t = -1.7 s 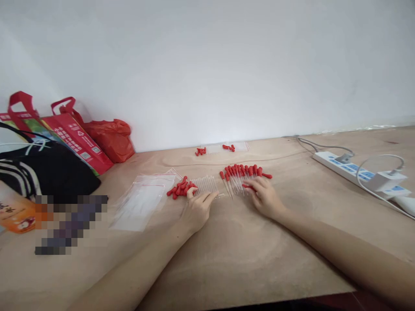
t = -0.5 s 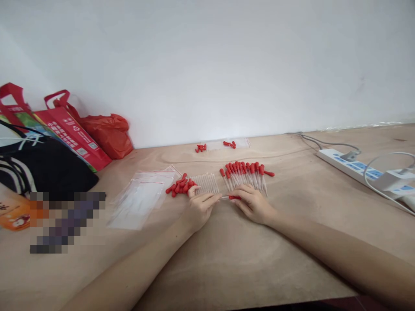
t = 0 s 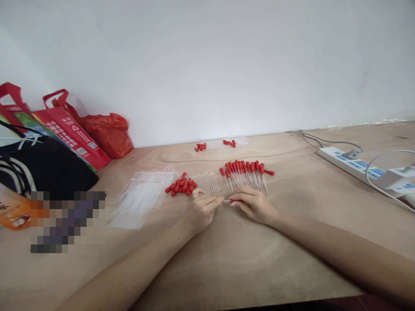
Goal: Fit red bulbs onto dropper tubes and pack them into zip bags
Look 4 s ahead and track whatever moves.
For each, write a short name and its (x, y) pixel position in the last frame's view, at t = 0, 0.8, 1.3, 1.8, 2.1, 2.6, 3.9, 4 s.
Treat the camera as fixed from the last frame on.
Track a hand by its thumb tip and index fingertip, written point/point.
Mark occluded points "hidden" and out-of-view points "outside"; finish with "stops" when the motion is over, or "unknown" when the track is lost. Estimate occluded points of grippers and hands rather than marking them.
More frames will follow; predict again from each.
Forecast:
red rubber bulb: (234, 200) (232, 205) (233, 200) (228, 189) (225, 183) (221, 174) stops
clear dropper tube: (224, 200) (223, 204) (223, 201) (224, 195) (224, 191) (225, 185) stops
left hand: (215, 203)/(225, 202) (217, 204)/(225, 207) (219, 199)/(222, 201) (217, 174)/(218, 173) (221, 177)/(223, 173) (224, 189)/(224, 190) (211, 211)/(216, 209) (213, 212)/(215, 209)
right hand: (234, 204)/(229, 202) (229, 207)/(227, 207) (235, 201)/(232, 195) (252, 176)/(250, 177) (251, 176)/(250, 178) (250, 190)/(251, 193) (268, 172)/(269, 173) (267, 172)/(268, 171)

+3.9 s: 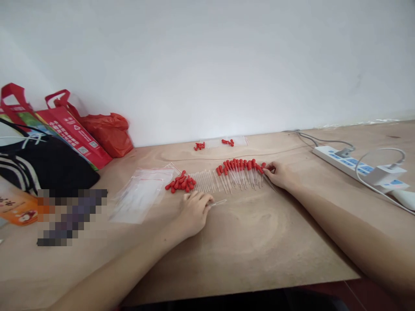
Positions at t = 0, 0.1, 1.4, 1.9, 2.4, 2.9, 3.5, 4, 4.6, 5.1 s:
red rubber bulb: (268, 169) (268, 169) (233, 191) (230, 194) (231, 197) (231, 200) (234, 196) (231, 198) (250, 156) (243, 158)
clear dropper tube: (217, 203) (215, 201) (218, 195) (220, 195) (222, 198) (222, 200) (223, 198) (221, 200) (240, 172) (244, 171)
left hand: (209, 207)/(214, 205) (211, 208)/(213, 204) (216, 195)/(218, 198) (218, 196)/(220, 198) (220, 199)/(222, 201) (220, 200)/(222, 203) (217, 199)/(219, 202) (218, 200)/(218, 205) (220, 200)/(220, 192) (213, 197)/(214, 196)
right hand: (265, 170)/(266, 171) (264, 170)/(265, 169) (233, 194)/(228, 194) (232, 197)/(225, 196) (233, 200)/(226, 199) (231, 204)/(226, 203) (232, 199)/(230, 197) (229, 202)/(227, 201) (246, 161)/(244, 156) (241, 161)/(241, 155)

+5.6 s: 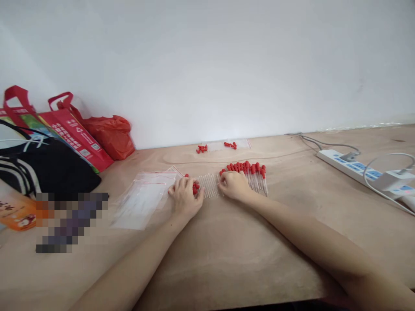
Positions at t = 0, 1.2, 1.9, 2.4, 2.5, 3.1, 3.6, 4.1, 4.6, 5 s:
red rubber bulb: hidden hidden hidden (215, 199) (215, 205) (214, 198) (217, 201) (217, 204) (218, 208) (216, 203)
clear dropper tube: hidden (246, 191) (246, 189) (240, 187) (239, 189) (228, 200) (228, 201) (228, 202) (228, 207) (226, 203)
left hand: (201, 188)/(198, 185) (209, 189)/(206, 180) (206, 182)/(210, 178) (210, 201)/(218, 198) (213, 205)/(220, 203) (216, 200)/(216, 200) (219, 203)/(222, 201) (220, 205)/(222, 206) (222, 209)/(222, 212) (219, 203)/(219, 205)
right hand: (219, 183)/(222, 184) (250, 189)/(255, 193) (248, 189)/(253, 192) (248, 191)/(240, 189) (248, 192)/(238, 189) (234, 201)/(229, 202) (234, 203)/(230, 203) (235, 201)/(231, 203) (231, 207)/(232, 210) (230, 206)/(229, 205)

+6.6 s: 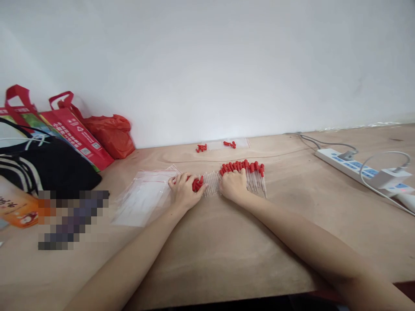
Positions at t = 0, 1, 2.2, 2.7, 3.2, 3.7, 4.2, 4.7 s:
red rubber bulb: hidden (211, 188) (217, 203) (217, 206) (218, 204) (252, 166) (251, 167) hidden
clear dropper tube: hidden (237, 188) (228, 201) (229, 204) (228, 203) (254, 178) (252, 179) hidden
left hand: (206, 185)/(199, 181) (214, 190)/(213, 189) (220, 202)/(220, 205) (221, 206)/(221, 209) (220, 204)/(221, 206) (204, 190)/(203, 181) (207, 191)/(201, 186) (198, 185)/(193, 182)
right hand: (223, 181)/(226, 184) (249, 191)/(240, 188) (238, 200)/(234, 202) (235, 203)/(235, 207) (231, 202)/(232, 208) (253, 176)/(252, 174) (250, 175)/(250, 174) (221, 178)/(224, 181)

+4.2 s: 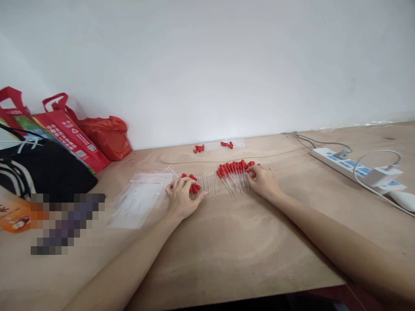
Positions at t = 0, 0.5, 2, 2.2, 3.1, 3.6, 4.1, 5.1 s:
red rubber bulb: hidden hidden (216, 199) (216, 199) (217, 205) (217, 208) (220, 178) hidden
clear dropper tube: hidden hidden (228, 198) (228, 199) (227, 205) (226, 208) (229, 184) hidden
left hand: (204, 192)/(198, 187) (195, 186)/(190, 183) (217, 202)/(219, 202) (217, 201)/(219, 202) (219, 206)/(219, 210) (221, 209)/(220, 212) (202, 193)/(194, 184) (176, 195)/(177, 194)
right hand: (247, 175)/(247, 174) (218, 179)/(221, 181) (234, 202)/(229, 200) (234, 203)/(229, 201) (232, 205)/(229, 207) (227, 206)/(228, 211) (230, 187)/(227, 189) (213, 179)/(217, 178)

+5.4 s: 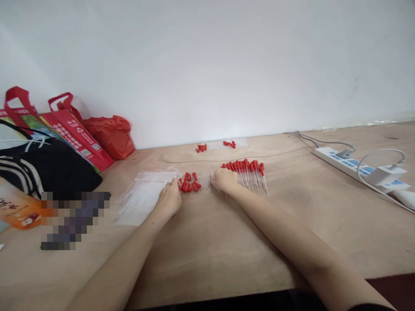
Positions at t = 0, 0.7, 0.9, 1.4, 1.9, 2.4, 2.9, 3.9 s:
red rubber bulb: (180, 181) (212, 202) (216, 198) (219, 199) (219, 204) (220, 206) (221, 207) (220, 185)
clear dropper tube: hidden (236, 189) (230, 196) (230, 199) (229, 203) (230, 203) (231, 206) (231, 192)
left hand: (177, 192)/(181, 187) (216, 204)/(213, 201) (215, 200)/(220, 197) (220, 201)/(222, 201) (222, 204)/(222, 207) (223, 205)/(223, 210) (225, 207)/(224, 210) (212, 194)/(211, 182)
right hand: (215, 179)/(217, 179) (245, 193)/(234, 188) (242, 199)/(234, 196) (236, 202)/(232, 201) (236, 202)/(232, 203) (239, 200)/(233, 201) (234, 205)/(236, 210) (234, 193)/(232, 196)

